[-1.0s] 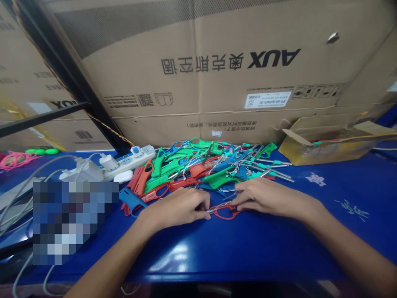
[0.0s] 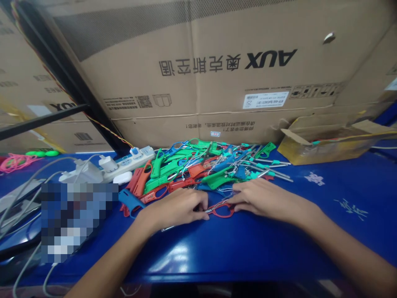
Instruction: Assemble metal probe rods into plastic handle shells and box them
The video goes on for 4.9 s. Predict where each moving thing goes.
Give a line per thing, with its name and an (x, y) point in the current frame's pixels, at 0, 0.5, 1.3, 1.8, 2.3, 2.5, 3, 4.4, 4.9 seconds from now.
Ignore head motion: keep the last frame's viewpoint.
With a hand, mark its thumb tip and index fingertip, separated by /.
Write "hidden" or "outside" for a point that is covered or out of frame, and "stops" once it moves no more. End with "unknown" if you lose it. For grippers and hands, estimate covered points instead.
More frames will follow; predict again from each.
red plastic handle shell: (231, 209) (229, 207) (229, 207) (229, 207) (230, 214) (230, 216) (230, 218) (231, 214) (231, 213)
metal rod with green collar: (187, 219) (186, 219) (185, 218) (185, 218) (179, 229) (181, 234) (180, 234) hidden (185, 214)
left hand: (208, 219)/(204, 212) (208, 218)/(203, 211) (208, 217)/(203, 210) (207, 218)/(211, 205) (205, 231)/(204, 216) (213, 219)/(209, 214) (213, 219)/(211, 219) (208, 209)/(210, 208) (213, 198)/(206, 201)

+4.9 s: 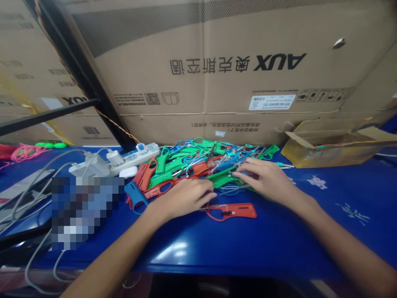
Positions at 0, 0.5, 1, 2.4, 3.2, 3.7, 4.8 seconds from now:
left hand: (216, 196)/(209, 199) (211, 183)/(204, 184) (204, 169)/(207, 161) (210, 180)/(211, 181) (216, 212)/(208, 210) (215, 213)/(207, 211) (221, 211)/(211, 212)
right hand: (237, 175)/(236, 175) (247, 163)/(239, 161) (247, 164)/(241, 164) (234, 220)/(247, 215) (230, 213)/(240, 215) stops

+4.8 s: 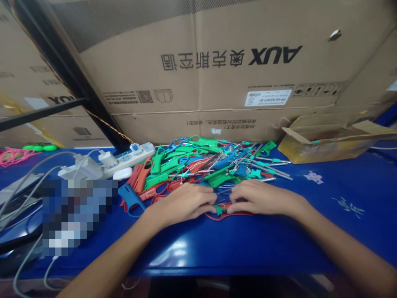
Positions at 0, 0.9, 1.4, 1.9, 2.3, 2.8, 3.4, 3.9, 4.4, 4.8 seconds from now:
left hand: (218, 210)/(208, 211) (218, 211)/(209, 209) (215, 210)/(211, 210) (213, 208)/(215, 210) (213, 209)/(214, 211) (223, 214)/(215, 205) (208, 183)/(203, 183) (208, 180)/(207, 181) (205, 174)/(204, 176) (205, 174)/(204, 175)
right hand: (227, 211)/(240, 212) (228, 212)/(240, 212) (228, 213)/(241, 212) (227, 212)/(239, 212) (228, 212)/(240, 212) (227, 215)/(239, 214) (240, 178)/(249, 183) (251, 165)/(253, 166) (250, 170)/(246, 169) (253, 172)/(249, 172)

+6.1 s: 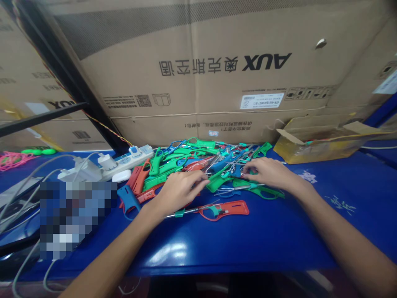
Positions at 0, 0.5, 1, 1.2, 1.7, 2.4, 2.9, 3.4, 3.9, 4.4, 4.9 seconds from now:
small clear plastic cartridge: (249, 171) (261, 163) (223, 188) (217, 188) (214, 187) (212, 183) (211, 183) (209, 181) (213, 180) (215, 178) (218, 184)
thin white tube: hidden hidden (240, 215) (233, 193) hidden hidden (258, 190) (246, 199) (242, 201) (238, 204) (246, 196)
left hand: (206, 182)/(205, 182) (210, 187)/(207, 187) (221, 198)/(217, 187) (216, 194)/(219, 189) (213, 193)/(214, 194) (211, 190)/(212, 191) (210, 190)/(212, 192) (209, 187)/(210, 189) (220, 190)/(212, 191) (217, 189)/(210, 190) (218, 189)/(218, 184)
right hand: (243, 175)/(245, 175) (262, 166)/(260, 163) (220, 197)/(218, 190) (232, 178)/(230, 178) (301, 163)/(301, 169) (288, 166)/(298, 170) (238, 170)/(242, 171) (223, 179)/(226, 179) (219, 189)/(222, 189) (220, 184)/(230, 183) (231, 177)/(241, 177)

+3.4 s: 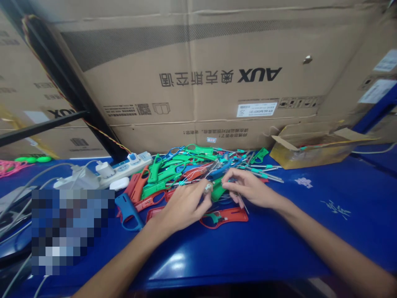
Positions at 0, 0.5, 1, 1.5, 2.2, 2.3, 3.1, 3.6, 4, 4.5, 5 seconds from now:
small clear plastic cartridge: (208, 188) (212, 187) (214, 185) (217, 191) (214, 189) (214, 189) (217, 191) (217, 186) (219, 186) (220, 193) (245, 212)
thin white tube: (244, 205) (241, 208) (237, 211) (245, 202) (246, 200) (246, 200) hidden hidden hidden hidden hidden
left hand: (208, 194)/(209, 197) (219, 197)/(211, 198) (216, 196)/(209, 197) (217, 196)/(217, 191) (215, 194)/(216, 186) (215, 194)/(216, 186) (217, 194)/(215, 187) (217, 193)/(216, 185) (214, 192)/(218, 193) (218, 199)/(218, 215) (214, 208)/(211, 209)
right hand: (222, 185)/(225, 186) (218, 196)/(221, 196) (219, 191)/(229, 190) (230, 184)/(239, 184) (230, 187)/(239, 192) (231, 187)/(239, 194) (235, 188)/(248, 199) (234, 185)/(239, 192) (224, 195)/(215, 181) (219, 203)/(206, 197) (248, 225)/(250, 222)

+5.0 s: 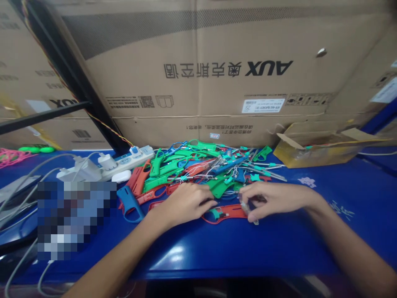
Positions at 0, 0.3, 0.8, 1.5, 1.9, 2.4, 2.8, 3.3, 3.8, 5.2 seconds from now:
red plastic handle shell: (228, 212) (227, 213) (224, 218) (220, 220) stops
small green plastic trigger: (216, 214) (215, 216) (212, 222) stops
small clear plastic cartridge: (247, 209) (244, 218) (244, 216) (235, 215) (233, 216) (229, 215) stops
left hand: (216, 203)/(213, 205) (214, 207)/(211, 209) (209, 212)/(209, 217) (207, 211)/(210, 212) (207, 212)/(208, 214) (206, 215)/(207, 217) (209, 217)/(212, 217) stops
right hand: (250, 221)/(252, 219) (245, 235)/(244, 227) (241, 233)/(243, 218) (234, 225)/(230, 221) (233, 226)/(229, 222) (230, 225)/(228, 221) (228, 223)/(226, 219) stops

